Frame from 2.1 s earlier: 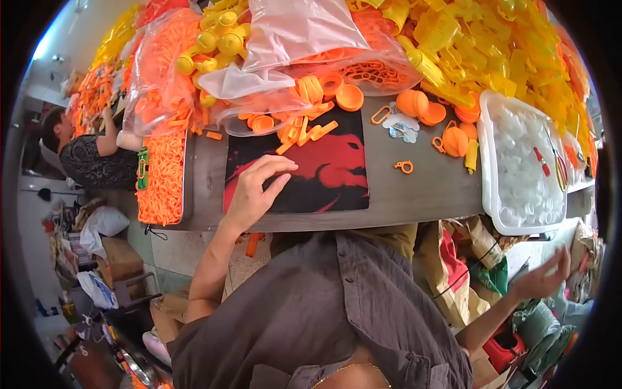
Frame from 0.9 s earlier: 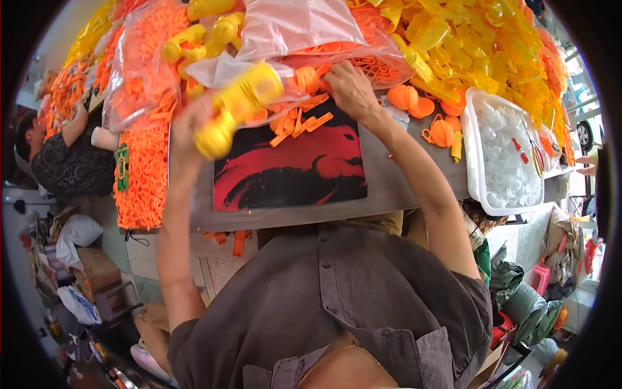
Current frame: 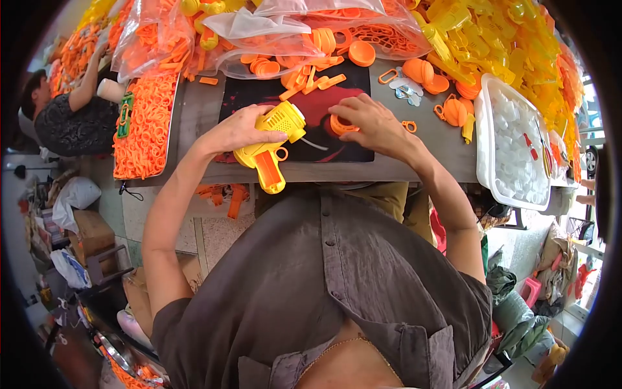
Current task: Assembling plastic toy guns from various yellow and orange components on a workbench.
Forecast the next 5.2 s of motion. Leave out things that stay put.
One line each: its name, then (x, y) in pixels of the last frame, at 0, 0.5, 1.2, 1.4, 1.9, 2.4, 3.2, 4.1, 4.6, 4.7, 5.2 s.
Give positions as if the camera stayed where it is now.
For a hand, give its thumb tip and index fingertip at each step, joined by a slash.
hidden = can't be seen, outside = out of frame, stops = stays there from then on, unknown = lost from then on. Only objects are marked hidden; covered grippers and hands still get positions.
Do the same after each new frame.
yellow toy gun body: (269, 136) (323, 101) (321, 94) (318, 90) (318, 96) (320, 91) (337, 137) (234, 119) (284, 77) (284, 75) (289, 82)
orange nozzle cap: (342, 124) (350, 81) (346, 77) (343, 75) (341, 79) (343, 79) (363, 130) (206, 84) (261, 53) stops
orange plastic strip: (332, 82) (332, 82) (332, 82) (332, 82) (332, 82) (332, 82) (332, 82) (327, 70) hidden hidden hidden
left hand: (286, 138)/(278, 121) (328, 123)/(315, 77) (326, 117)/(324, 74) (326, 116)/(322, 70) (323, 118)/(318, 76) (324, 117)/(323, 67) (327, 170)/(354, 123) (202, 110)/(245, 85) (304, 90)/(266, 65) (310, 94)/(267, 66) (308, 98)/(267, 64)
right hand: (343, 138)/(329, 107) (339, 89)/(327, 66) (320, 65)/(341, 73) (322, 66)/(340, 76) (318, 72)/(325, 73) (328, 67)/(336, 72) (340, 107)/(321, 114) (336, 81)/(336, 72) (303, 114)/(309, 108) (307, 115)/(312, 109) (307, 114)/(311, 81)

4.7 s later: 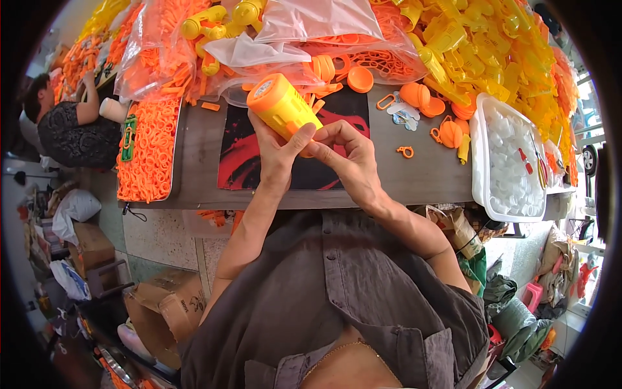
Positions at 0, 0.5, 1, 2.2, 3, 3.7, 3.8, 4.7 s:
yellow toy gun body: (290, 113) (290, 121) (304, 136) (316, 146) (322, 167) (244, 146) (247, 145) (313, 157)
orange nozzle cap: (266, 92) (262, 98) (263, 117) (327, 135) (287, 167) (257, 192) (259, 190) hidden
left hand: (313, 127)/(271, 96) (311, 131)/(271, 95) (304, 160)/(324, 124) (337, 159)/(315, 113) (333, 181)/(315, 140) (251, 143)/(217, 123) (255, 141)/(222, 120) (323, 172)/(302, 123)
right hand: (310, 148)/(315, 141) (310, 146)/(313, 113) (314, 165)/(315, 126) (334, 155)/(329, 115) (296, 115)/(296, 115) (290, 103)/(286, 91) (294, 102)/(287, 90) (335, 100)/(313, 125)

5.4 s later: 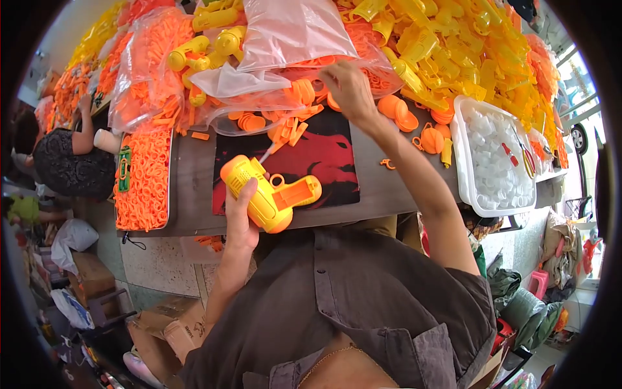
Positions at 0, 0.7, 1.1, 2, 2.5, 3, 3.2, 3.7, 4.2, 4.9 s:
yellow toy gun body: (262, 196) (258, 207) (270, 177) (308, 166) (307, 160) (302, 155) (292, 167) (299, 166) (303, 173) (309, 165)
orange nozzle cap: (233, 169) (229, 182) (252, 132) (296, 130) (296, 137) (294, 123) (305, 130) (329, 148) (334, 148) (339, 149)
small orange ring: hidden hidden (318, 138) (319, 146) hidden hidden hidden (325, 169) (329, 169) (334, 170)
orange oval loop: (366, 117) (366, 117) (366, 117) (366, 117) (366, 117) (366, 117) (366, 117) (333, 123) (307, 159) (299, 163)
left hand: (254, 179)/(251, 166) (251, 193)/(241, 177) (273, 162)/(250, 139) (304, 161)/(296, 128) (322, 155)/(288, 124) (310, 141)/(290, 119) (315, 170)/(299, 125) (287, 178)/(276, 152) (303, 175)/(291, 149) (288, 168)/(285, 151)
right hand: (323, 78)/(321, 76) (315, 69)/(316, 63) (321, 149)/(323, 132) (323, 147)/(324, 148) (323, 151)/(313, 137) (322, 140)/(311, 135) (365, 117)/(363, 108) (335, 126)/(339, 123) (296, 161)/(302, 155) (387, 127)/(381, 120)

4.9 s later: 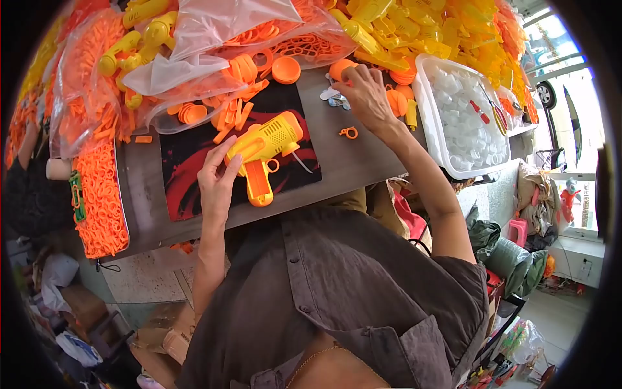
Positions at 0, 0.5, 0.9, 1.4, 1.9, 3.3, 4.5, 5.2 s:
small orange ring: (290, 149) (288, 150) (290, 150) (290, 150) (290, 150) (294, 147) hidden (248, 178)
blue label sticker: hidden (327, 91) (300, 93) (273, 107) (288, 127) (256, 146) hidden hidden
orange oval loop: hidden hidden hidden hidden hidden hidden (291, 53) (265, 145)
left hand: (238, 157)/(233, 139) (232, 153)/(226, 135) (294, 98)/(286, 78) (267, 110)/(261, 86) (248, 160)/(241, 147) (252, 161)/(247, 144) (259, 164)/(245, 128) (242, 139)/(241, 126)
right hand: (342, 94)/(335, 88) (341, 96)/(337, 87) (311, 97)/(303, 99) (290, 103)/(290, 103) (296, 118)/(306, 120) (262, 142)/(260, 126) (289, 62)/(291, 54) (268, 136)/(270, 130)

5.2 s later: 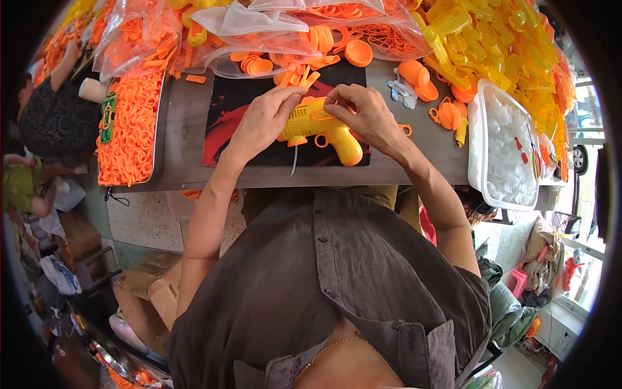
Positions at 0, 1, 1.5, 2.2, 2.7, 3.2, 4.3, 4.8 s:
yellow toy gun body: (319, 124) (306, 120) (310, 119) (317, 120) (313, 121) (311, 121) (548, 233) hidden
small orange ring: (297, 142) (279, 145) (282, 141) hidden hidden hidden hidden hidden
orange oval loop: (324, 115) (301, 113) (307, 110) (313, 112) (311, 113) (310, 113) (548, 230) hidden
blue label sticker: hidden (388, 87) (390, 84) (348, 109) (315, 113) (313, 113) (550, 231) hidden
left hand: (303, 102)/(303, 91) (298, 117)/(289, 101) (303, 114)/(294, 97) (304, 122)/(303, 107) (301, 121)/(303, 107) (301, 125)/(303, 109) (228, 117)/(232, 102) (248, 131)/(258, 121)
right hand: (329, 107)/(332, 103) (396, 92)/(390, 85) (390, 87)/(393, 80) (359, 108)/(366, 114) (331, 113)/(343, 111) (329, 118)/(319, 97) (549, 232)/(561, 219) (457, 243)/(462, 244)

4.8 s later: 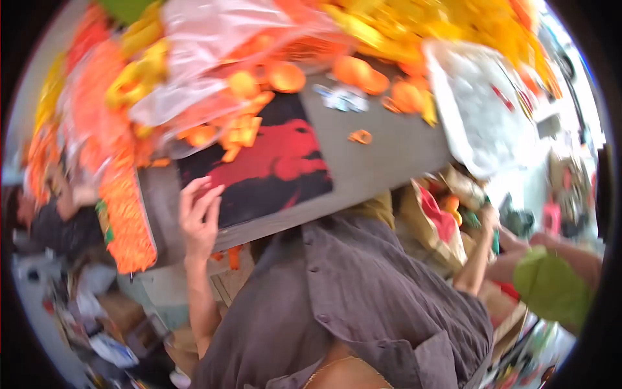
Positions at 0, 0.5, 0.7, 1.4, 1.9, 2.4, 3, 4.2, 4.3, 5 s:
yellow toy gun body: hidden (112, 92) (124, 87) (95, 86) (193, 173) (222, 168) (247, 160) (255, 159) (256, 155) (257, 153)
orange nozzle cap: hidden hidden hidden hidden (268, 79) (275, 77) (269, 130) (276, 134) stops
left hand: (216, 198)/(219, 187) (130, 92)/(125, 83) (122, 78)/(112, 87) (83, 95)/(92, 84) (204, 166)/(192, 139) (253, 172)/(223, 147) (276, 171)/(248, 131) (277, 170)/(246, 117) (277, 171)/(251, 127) (279, 169)/(250, 128)
right hand: (477, 209)/(483, 208) (320, 151)/(304, 147) (287, 172)/(271, 165) (260, 89)/(265, 79) (279, 94)/(278, 83) (278, 97)/(283, 78) (277, 163)/(254, 116) (297, 150)/(255, 122) (302, 145)/(254, 122) (301, 142)/(254, 120)

